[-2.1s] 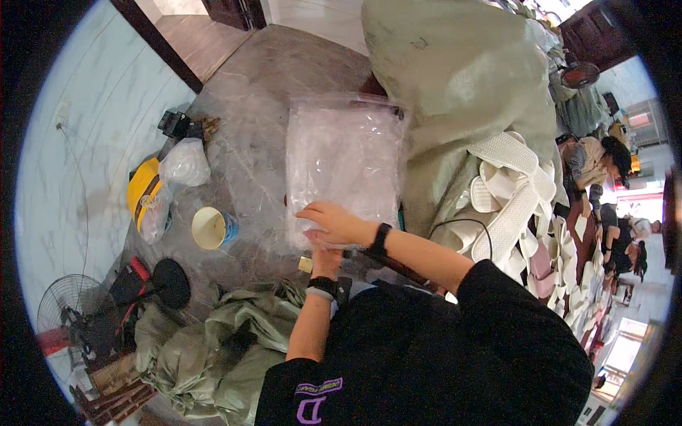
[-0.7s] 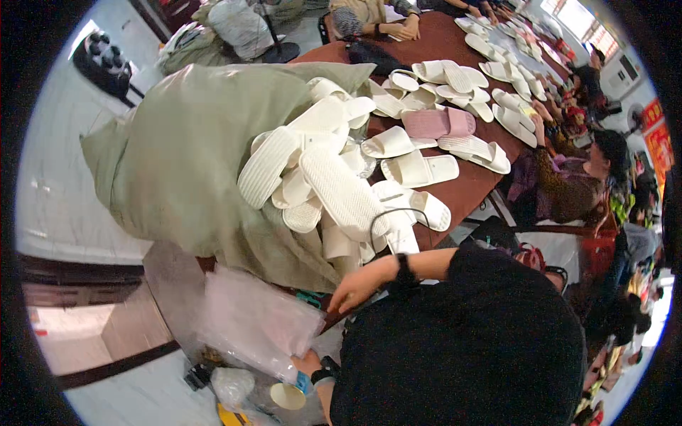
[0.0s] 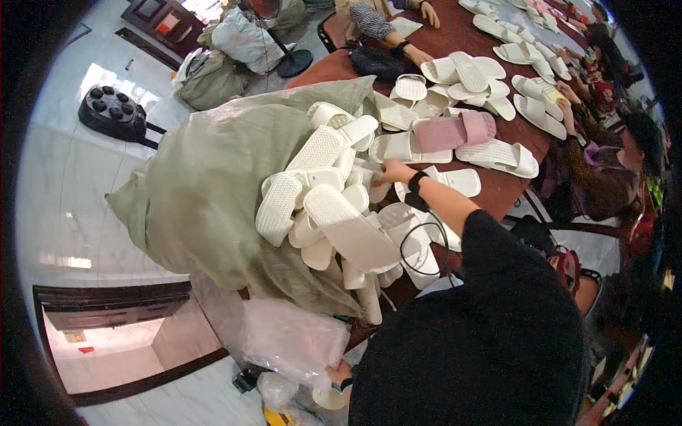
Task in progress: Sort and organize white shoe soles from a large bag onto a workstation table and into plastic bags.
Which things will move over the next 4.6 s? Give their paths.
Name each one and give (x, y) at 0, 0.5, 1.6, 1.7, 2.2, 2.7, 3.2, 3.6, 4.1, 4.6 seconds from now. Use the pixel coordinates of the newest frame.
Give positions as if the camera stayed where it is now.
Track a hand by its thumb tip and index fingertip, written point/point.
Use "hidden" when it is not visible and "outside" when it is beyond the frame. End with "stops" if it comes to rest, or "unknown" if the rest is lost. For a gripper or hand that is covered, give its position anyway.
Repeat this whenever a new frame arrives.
single clear plastic bag: (368, 173) (383, 141) (243, 363) (259, 366) (283, 358) (281, 349) hidden hidden hidden hidden
left hand: (334, 363)/(330, 363) (339, 356)/(334, 357) (328, 354)/(327, 345) (329, 357)/(328, 349) (336, 352)/(335, 346) (331, 355)/(329, 347) (318, 366)/(318, 351) (321, 370)/(320, 353) (323, 370)/(324, 355) (319, 380)/(322, 367)
right hand: (372, 184)/(380, 174) (367, 114)/(355, 94) (301, 360)/(288, 355) (311, 364)/(291, 363) (303, 355)/(282, 362) (319, 352)/(292, 350) (340, 354)/(310, 354) (348, 338)/(338, 342) (356, 336)/(353, 332) (295, 302)/(300, 299)

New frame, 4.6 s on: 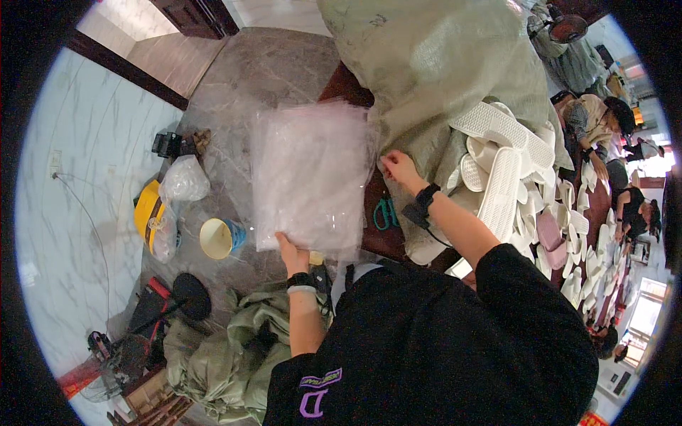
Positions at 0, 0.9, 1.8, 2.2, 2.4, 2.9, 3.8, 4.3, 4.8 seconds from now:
stack of clear plastic bags: (311, 176) (304, 174) (320, 178) (320, 175) (310, 179) (299, 174) (287, 178) (314, 177) (302, 178)
single clear plastic bag: hidden hidden hidden hidden hidden hidden (440, 193) (434, 190) (495, 217)
left hand: (276, 234)/(288, 226) (276, 232)/(290, 226) (296, 230)/(306, 228) (296, 227)/(304, 224) (292, 238)/(283, 231) (291, 239)/(276, 224) (283, 245)/(269, 229) (308, 243)/(293, 220) (295, 241)/(282, 225)
right hand: (375, 162)/(378, 165) (368, 205)/(372, 209) (362, 215)/(365, 211) (361, 211)/(361, 204) (352, 222)/(363, 211) (343, 251)/(327, 239) (504, 196)/(501, 188) (438, 177)/(438, 172) (501, 209)/(503, 183)

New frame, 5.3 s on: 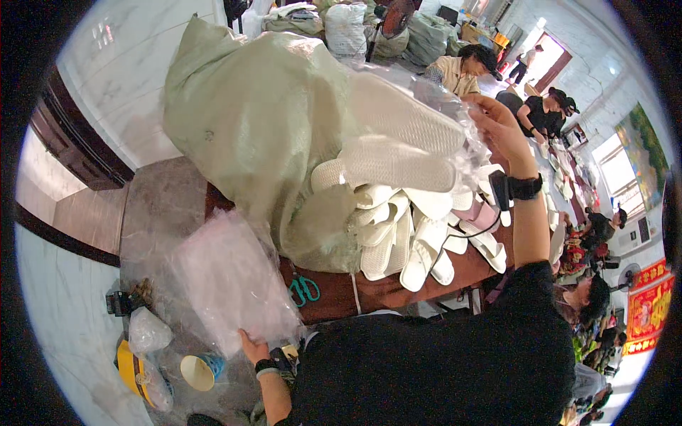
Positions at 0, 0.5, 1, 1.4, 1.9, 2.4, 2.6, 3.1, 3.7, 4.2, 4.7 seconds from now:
stack of clear plastic bags: (232, 282) (233, 282) (234, 283) (233, 283) (234, 281) (232, 285) (234, 283) (237, 282) (231, 279) (219, 284) (196, 280)
single clear plastic bag: (413, 128) (407, 184) (406, 179) (397, 144) (336, 111) (233, 277) (235, 282) hidden hidden hidden hidden
left hand: (241, 330)/(245, 325) (237, 330)/(244, 325) (245, 327)/(251, 327) (244, 331)/(248, 328) (246, 331)/(249, 325) (244, 334)/(249, 320) (243, 338)/(250, 321) (247, 335)/(258, 321) (263, 334)/(252, 329) (243, 334)/(236, 328) (168, 357)/(164, 364)
right hand: (471, 117)/(464, 104) (394, 173)/(380, 178) (408, 205)/(397, 197) (429, 107)/(427, 100) (335, 38)/(325, 19) (240, 328)/(235, 330) (254, 341)/(252, 343) (274, 341)/(269, 338) (294, 308)/(279, 293) (361, 235)/(353, 226) (436, 250)/(438, 255)

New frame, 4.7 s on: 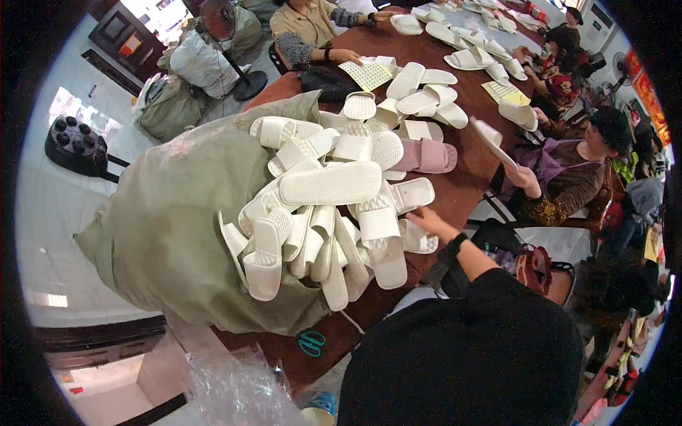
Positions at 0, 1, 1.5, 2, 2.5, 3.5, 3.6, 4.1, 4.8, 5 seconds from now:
stack of clear plastic bags: (237, 392) (296, 249) (301, 262) (301, 269) (311, 253) (357, 210) (360, 214) (384, 192) (449, 106) (484, 55)
left hand: outside (254, 312)/(264, 302) (283, 308)/(288, 302) (275, 322)/(280, 315) (266, 317)/(270, 313) (252, 264)/(247, 247) (258, 267)/(254, 253) (296, 214)/(290, 202) (351, 140)/(345, 135) (338, 156)/(332, 154)
right hand: (406, 216)/(415, 211) (401, 291)/(396, 286) (304, 276)/(295, 271) (347, 224)/(335, 203) (374, 248)/(353, 229) (428, 195)/(409, 172) (419, 198)/(399, 185) (432, 184)/(422, 179) (494, 122)/(486, 120) (508, 96)/(499, 97)

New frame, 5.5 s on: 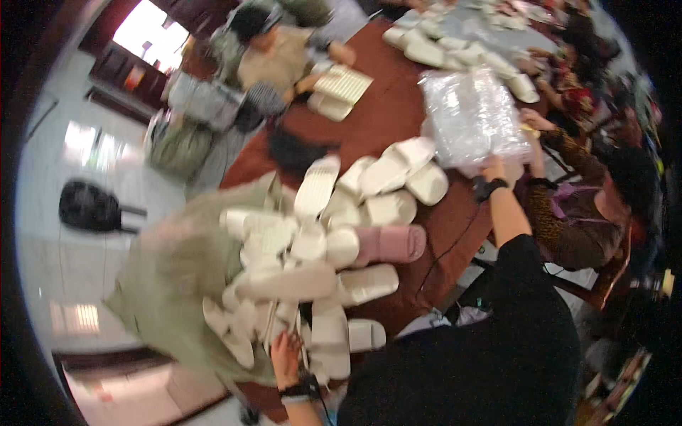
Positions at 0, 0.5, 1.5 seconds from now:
stack of clear plastic bags: (472, 119) (497, 115) (497, 115)
left hand: (284, 334)/(288, 328) (298, 341)/(294, 336) (297, 390)/(294, 386)
right hand: (481, 164)/(485, 157) (505, 181)/(500, 180) (360, 340)/(355, 328)

